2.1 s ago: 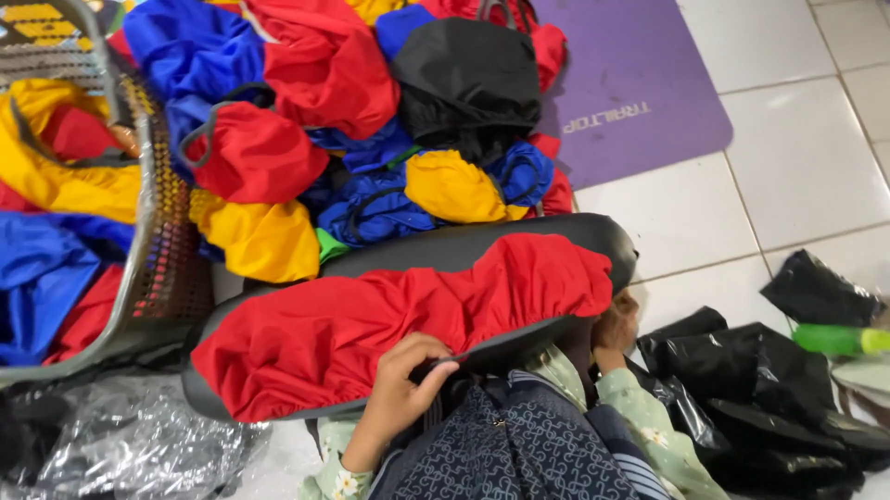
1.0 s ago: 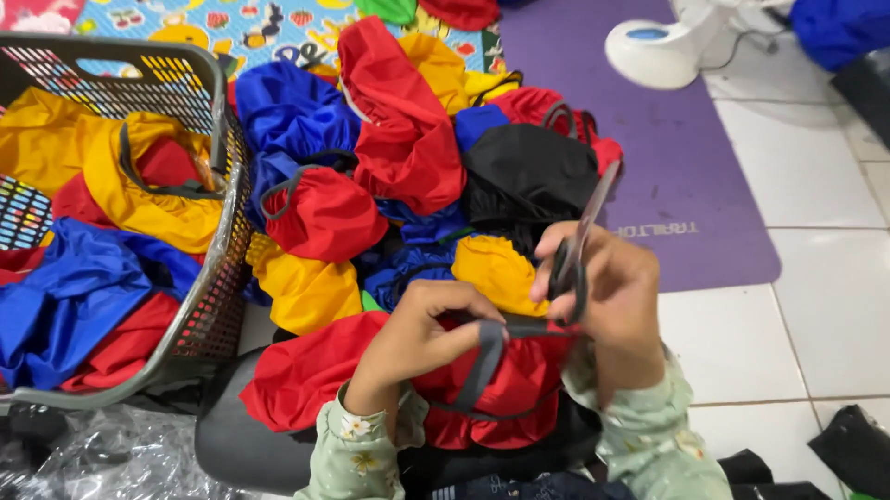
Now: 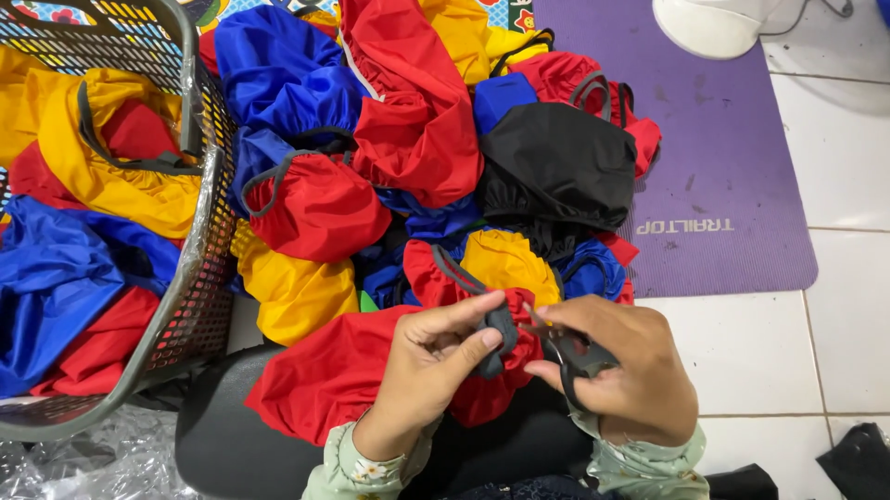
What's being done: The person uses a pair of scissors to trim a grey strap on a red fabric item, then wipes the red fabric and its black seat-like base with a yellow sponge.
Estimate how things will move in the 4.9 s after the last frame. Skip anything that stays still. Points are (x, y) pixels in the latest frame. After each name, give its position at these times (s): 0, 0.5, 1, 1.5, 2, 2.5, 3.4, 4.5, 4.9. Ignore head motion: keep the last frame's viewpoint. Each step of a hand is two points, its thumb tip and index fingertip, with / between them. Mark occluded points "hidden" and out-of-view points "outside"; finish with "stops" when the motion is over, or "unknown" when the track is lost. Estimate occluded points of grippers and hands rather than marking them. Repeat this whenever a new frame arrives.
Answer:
black-handled scissors: (560, 353) (547, 351) (541, 354) (538, 358) (543, 363) (543, 364) (557, 366) (548, 361) (596, 368)
left hand: (499, 337)/(502, 293) (499, 335)/(492, 300) (496, 335)/(484, 305) (499, 337)/(485, 307) (506, 342)/(497, 314) (483, 348)/(478, 348) (479, 350)/(478, 351) (515, 354)/(496, 344) (482, 365)/(500, 362)
right hand: (524, 371)/(544, 321) (531, 365)/(551, 338) (529, 366)/(550, 344) (533, 366)/(550, 357) (518, 373)/(553, 353) (523, 374)/(552, 357) (517, 389)/(566, 359) (539, 354)/(552, 356) (537, 394)/(569, 346)

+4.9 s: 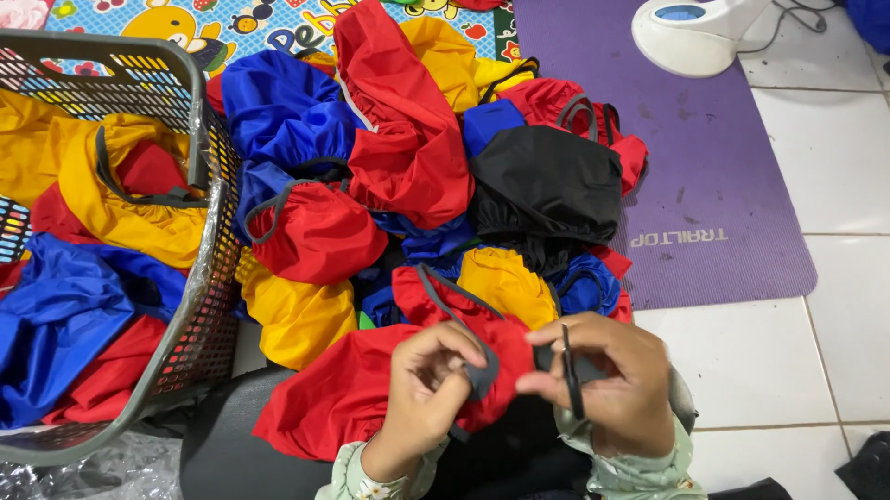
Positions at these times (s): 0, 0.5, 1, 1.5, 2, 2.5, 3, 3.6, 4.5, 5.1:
red fabric seat cover with grey trim: (382, 368) (386, 361) (382, 369) (365, 373) (372, 371) (371, 374) (364, 378) (375, 376) (373, 376) (389, 373)
black-handled scissors: (570, 368) (556, 347) (558, 309) (529, 373) (534, 366) (544, 370) (520, 360) (514, 355) (517, 354) (566, 374)
left hand: (465, 371)/(481, 367) (495, 361)/(496, 335) (482, 342)/(480, 329) (466, 342)/(464, 322) (471, 349)/(477, 333) (472, 346)/(477, 320) (469, 339)/(462, 308) (481, 340)/(474, 307) (475, 340)/(471, 304) (493, 381)/(510, 363)
right hand: (516, 395)/(545, 349) (508, 358)/(541, 336) (511, 318)/(547, 291) (488, 410)/(538, 368) (504, 381)/(543, 361) (503, 400)/(552, 367) (491, 371)/(528, 357) (495, 364)/(537, 372) (491, 376)/(517, 358) (512, 379)/(538, 374)

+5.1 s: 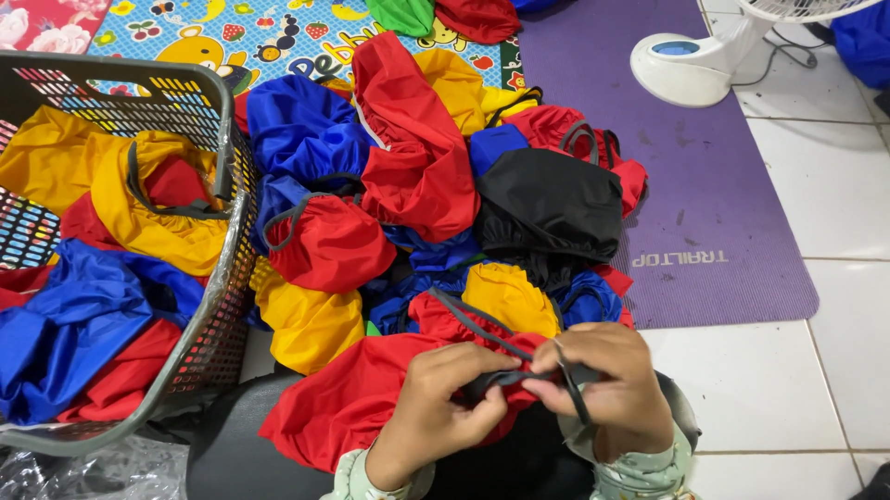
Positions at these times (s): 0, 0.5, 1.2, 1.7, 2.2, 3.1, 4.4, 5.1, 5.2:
red fabric seat cover with grey trim: (400, 375) (522, 345) (466, 373) (485, 375) (485, 374) (468, 364) (504, 329) (488, 309) (488, 308)
black-handled scissors: (569, 379) (754, 371) (556, 377) (594, 343) (575, 365) (490, 373) (686, 308) (649, 323) (668, 330)
left hand: (499, 385)/(515, 368) (469, 380)/(486, 336) (477, 380)/(482, 350) (433, 341)/(441, 344) (447, 340)/(469, 325) (434, 354)/(451, 334) (410, 332)/(411, 341) (448, 338)/(445, 332) (461, 359)/(457, 345)
right hand: (517, 383)/(542, 379) (721, 343)/(744, 346) (519, 370)/(522, 340) (557, 378)/(566, 319) (544, 345)/(556, 320) (454, 384)/(469, 337) (642, 306)/(663, 299) (600, 320)/(623, 297) (622, 318)/(644, 305)

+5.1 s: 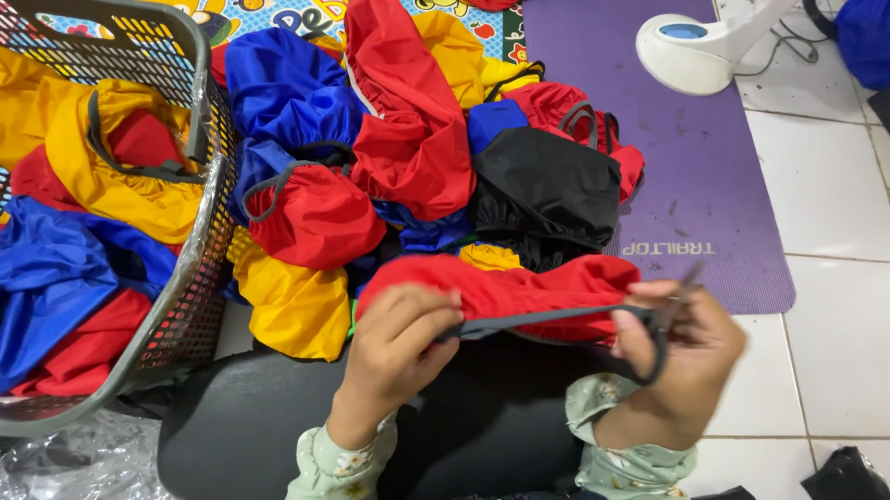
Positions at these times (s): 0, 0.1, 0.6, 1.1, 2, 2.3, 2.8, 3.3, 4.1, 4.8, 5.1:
red fabric seat cover with grey trim: (501, 296) (500, 295) (508, 322) (499, 310) (506, 321) (502, 327) (497, 326) (468, 300) (469, 300) (470, 300) (461, 301)
black-handled scissors: (663, 317) (682, 325) (663, 312) (642, 323) (644, 327) (634, 306) (606, 285) (531, 371) (515, 368) stops
left hand: (458, 324)/(456, 317) (472, 346)/(469, 332) (465, 330)/(472, 348) (471, 326)/(496, 322) (486, 340)/(499, 363) (494, 358)/(490, 392) (502, 359)/(516, 366) (459, 328)/(458, 328) (475, 339)/(474, 337) (480, 345)/(484, 355) (485, 347)/(493, 356)
right hand: (614, 312)/(637, 289) (636, 311)/(658, 299) (618, 305)/(639, 287) (596, 320)/(617, 302) (601, 327)/(622, 303) (592, 301)/(614, 282) (565, 282)/(581, 259) (491, 413)/(526, 360) (486, 376)/(526, 364) (492, 375)/(517, 369) (498, 367)/(521, 368)

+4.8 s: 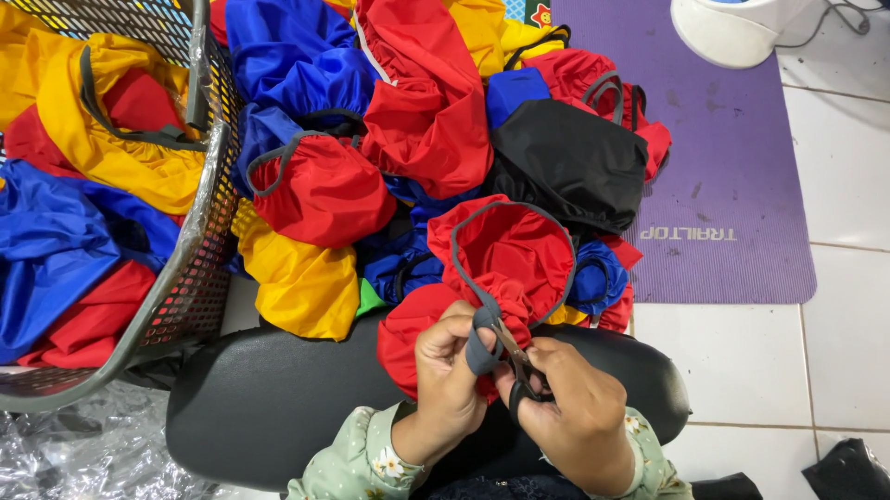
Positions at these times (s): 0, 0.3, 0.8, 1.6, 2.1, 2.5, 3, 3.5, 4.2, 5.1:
red fabric seat cover with grey trim: (481, 285) (472, 285) (463, 285) (460, 289) (462, 288) (464, 288) (464, 289) (469, 288) (576, 346) (538, 198)
black-handled scissors: (517, 361) (522, 356) (521, 362) (575, 368) (518, 362) (515, 362) (517, 363) (585, 370) (727, 370) (718, 370)
left hand: (490, 332)/(493, 342) (495, 336)/(503, 345) (501, 343)/(500, 343) (499, 339)/(496, 341) (495, 334)/(504, 341) (495, 338)/(499, 351) (501, 343)/(503, 348) (486, 328)/(488, 339) (484, 434)/(488, 446) (113, 366)/outside
right hand: (501, 363)/(528, 358) (507, 355)/(531, 358) (503, 362)/(536, 368) (513, 399)/(577, 346) (490, 371)/(528, 360) (486, 366)/(524, 368) (512, 359)/(526, 372) (531, 408)/(561, 350) (745, 376)/(726, 340) unknown

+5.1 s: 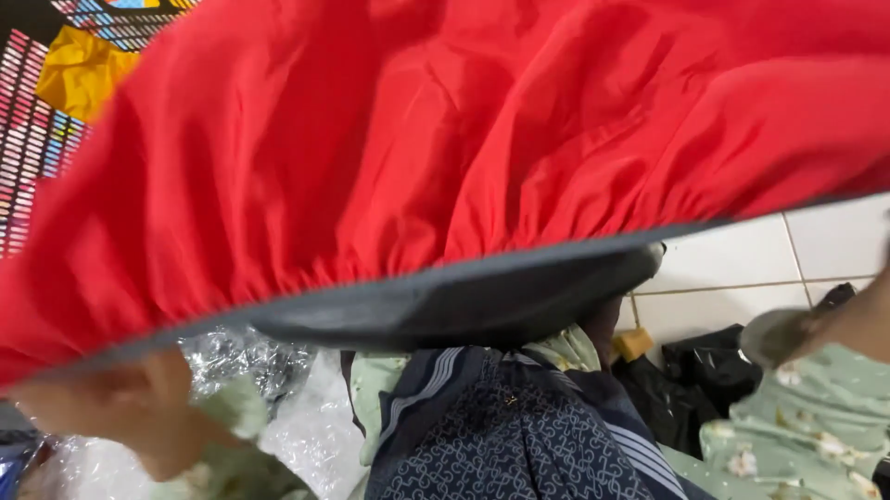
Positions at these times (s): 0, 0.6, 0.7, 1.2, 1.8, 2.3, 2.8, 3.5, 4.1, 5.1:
red fabric seat cover with grey trim: (445, 139) (461, 270) (467, 275) (446, 283) (437, 279) (432, 278) (440, 280) (443, 284) (460, 334) (444, 290)
black-handled scissors: (676, 285) (692, 296) (678, 308) hidden hidden hidden hidden hidden hidden hidden
left hand: (121, 299)/(37, 313) (255, 345)/(259, 339) (268, 356)/(268, 351) (253, 338)/(257, 322) (227, 338)/(242, 329) (231, 340)/(245, 339) (247, 336)/(256, 333) (261, 347)/(265, 340) (239, 344)/(242, 345) (257, 298)/(250, 296)

